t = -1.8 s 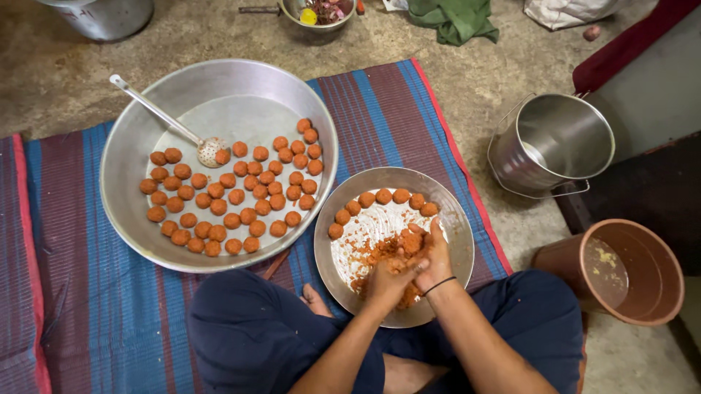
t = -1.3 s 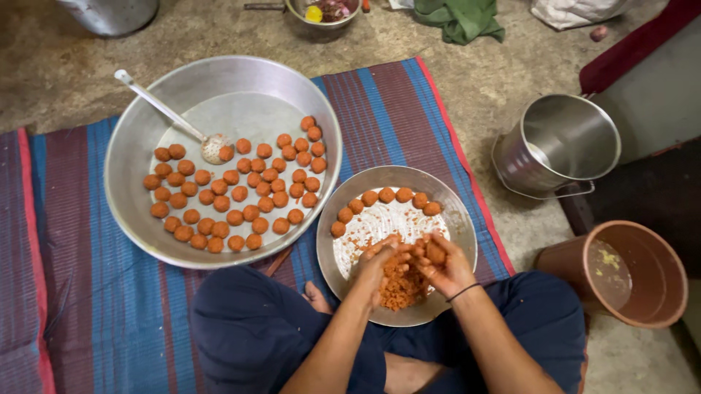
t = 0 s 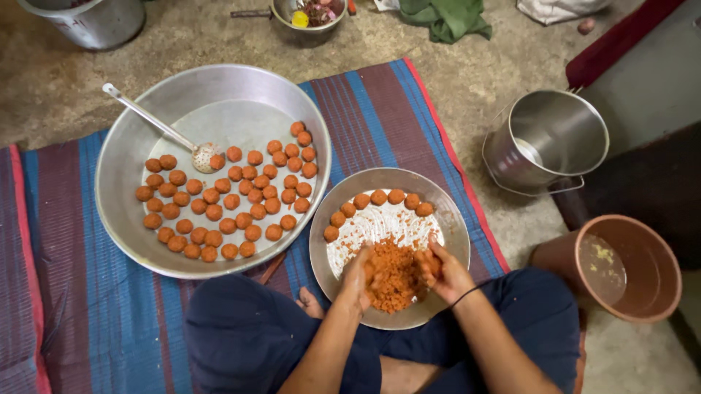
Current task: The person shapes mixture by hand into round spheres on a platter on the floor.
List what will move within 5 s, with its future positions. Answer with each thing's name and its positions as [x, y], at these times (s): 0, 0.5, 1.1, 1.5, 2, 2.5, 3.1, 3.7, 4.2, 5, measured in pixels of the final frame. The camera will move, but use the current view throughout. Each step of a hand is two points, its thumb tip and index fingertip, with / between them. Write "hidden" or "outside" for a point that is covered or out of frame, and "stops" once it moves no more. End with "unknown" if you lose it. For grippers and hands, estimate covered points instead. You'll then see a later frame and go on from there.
orange mixture ball: [433, 265] [439, 257] [433, 263] [441, 257] [432, 262] [432, 261] [424, 263] [416, 257] [431, 258] [422, 261]
left hand: [370, 243]/[374, 259] [371, 239]/[385, 252] [371, 249]/[386, 253] [366, 243]/[377, 256] [363, 237]/[377, 252] [379, 249]/[386, 254] [371, 249]/[388, 245] [374, 251]/[391, 240] [368, 240]/[375, 256] [367, 251]/[378, 253]
right hand: [432, 241]/[422, 255] [439, 239]/[434, 246] [440, 239]/[440, 256] [444, 234]/[433, 248] [433, 240]/[422, 251] [428, 236]/[422, 246] [422, 234]/[413, 251] [393, 257]/[409, 235] [427, 244]/[423, 250] [432, 246]/[417, 251]

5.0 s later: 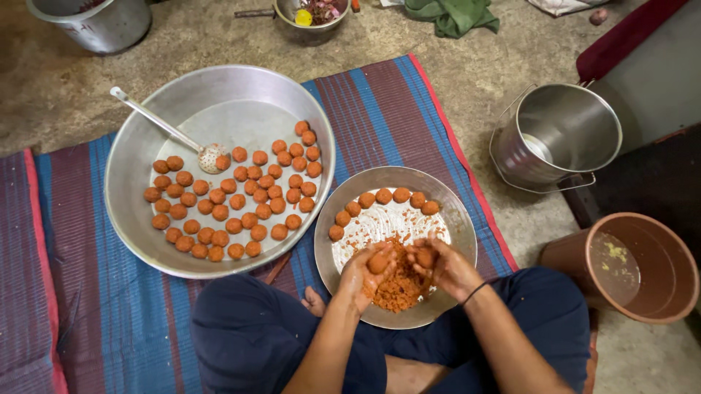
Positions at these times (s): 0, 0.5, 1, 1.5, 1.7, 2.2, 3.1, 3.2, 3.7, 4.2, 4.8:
orange mixture ball: [425, 257] [431, 266] [429, 261] [422, 256] [435, 257] [443, 258] [434, 250] [430, 251] [414, 244] [400, 230] [372, 212]
left hand: [369, 247]/[380, 248] [369, 244]/[384, 251] [369, 244]/[380, 248] [371, 239]/[381, 247] [364, 234]/[374, 251] [383, 240]/[393, 260] [358, 239]/[380, 243] [369, 237]/[391, 244] [365, 244]/[375, 251] [361, 241]/[367, 256] [366, 246]/[375, 244]
right hand: [435, 242]/[420, 247] [430, 237]/[424, 257] [433, 242]/[422, 250] [438, 243]/[423, 248] [435, 238]/[428, 245] [452, 233]/[437, 242] [451, 224]/[439, 232] [433, 228]/[430, 243] [413, 229]/[407, 233] [391, 213]/[394, 225] [398, 225]/[393, 232]

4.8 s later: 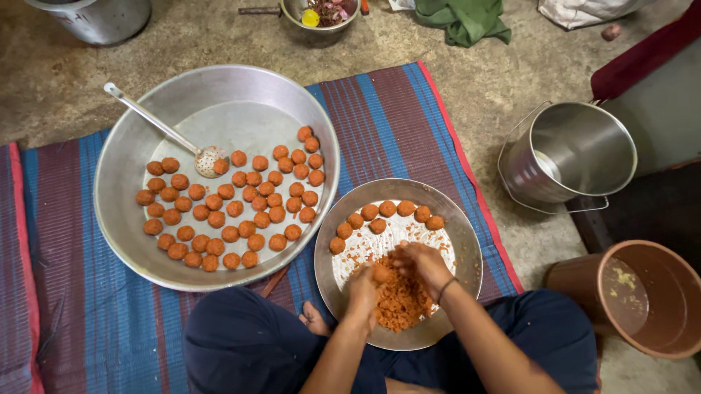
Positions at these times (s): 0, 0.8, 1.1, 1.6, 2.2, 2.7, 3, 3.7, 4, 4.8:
orange mixture ball: [381, 273] [413, 246] [398, 227] stops
left hand: [369, 265]/[378, 262] [377, 266]/[387, 268] [374, 263]/[384, 269] [394, 271]/[393, 263] [402, 284]/[416, 284] [379, 276]/[391, 285] [379, 278]/[392, 280] [366, 276]/[383, 282] [375, 278]/[385, 279] [365, 269]/[378, 274]
right hand: [404, 245]/[399, 252] [422, 233]/[412, 237] [424, 233]/[420, 235] [410, 270]/[410, 283] [417, 285]/[418, 284] [433, 275]/[422, 278] [441, 277]/[429, 277] [439, 281]/[427, 277] [424, 277]/[422, 294] [432, 266]/[433, 287]

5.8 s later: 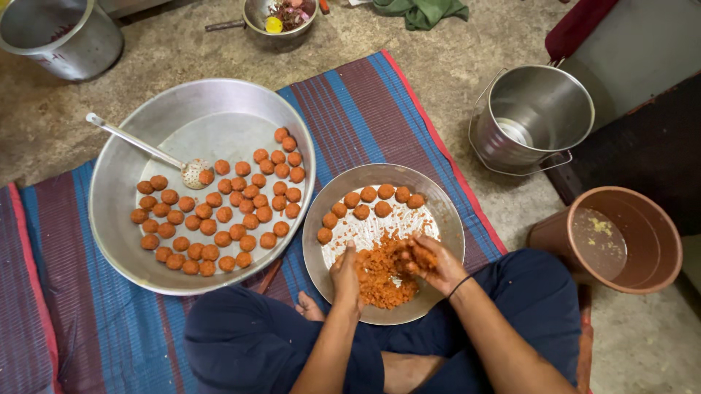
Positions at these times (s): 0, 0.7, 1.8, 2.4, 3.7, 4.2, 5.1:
orange mixture ball: [423, 256] [422, 260] [416, 260] [414, 261] [415, 253] [421, 253] [409, 254]
orange mixture ball: hidden hidden hidden hidden [359, 263] [360, 263] [367, 275]

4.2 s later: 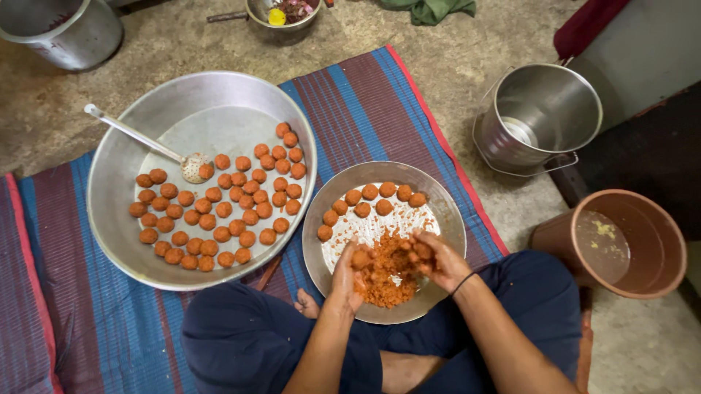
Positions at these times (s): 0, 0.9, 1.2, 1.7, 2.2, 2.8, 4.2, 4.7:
orange mixture ball: [360, 259] [367, 272] [377, 268] [371, 267] [370, 263] [369, 266] [370, 273] [374, 269]
left hand: [353, 242]/[364, 251] [356, 240]/[365, 259] [367, 255]/[381, 254] [362, 246]/[375, 255] [359, 242]/[377, 248] [366, 243]/[381, 249] [370, 247]/[373, 263] [368, 248]/[380, 257]
right hand: [418, 233]/[415, 240] [418, 237]/[409, 239] [414, 228]/[414, 246] [411, 228]/[405, 245] [415, 234]/[405, 244] [436, 230]/[421, 237] [415, 236]/[417, 252] [418, 237]/[410, 245]

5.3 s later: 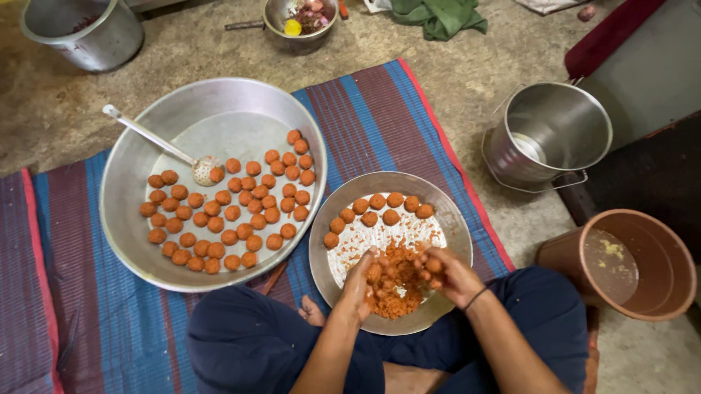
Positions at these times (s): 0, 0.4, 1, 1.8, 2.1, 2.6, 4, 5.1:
orange mixture ball: [434, 265] [435, 265] [427, 270] [426, 268] [424, 263] [420, 270] [412, 220] [412, 220]
orange mixture ball: [373, 273] [381, 277] [376, 285] [377, 279] [391, 280] [380, 281] [407, 257] [423, 266]
left hand: [369, 254]/[381, 267] [377, 261]/[386, 266] [376, 251]/[384, 271] [371, 249]/[382, 266] [391, 263]/[404, 270] [385, 262]/[391, 266] [376, 263]/[389, 266] [367, 245]/[361, 235]
right hand: [429, 248]/[424, 258] [434, 248]/[426, 259] [422, 244]/[420, 266] [438, 245]/[423, 252] [430, 253]/[419, 253] [418, 251]/[413, 262] [414, 244]/[404, 245] [423, 246]/[411, 258]

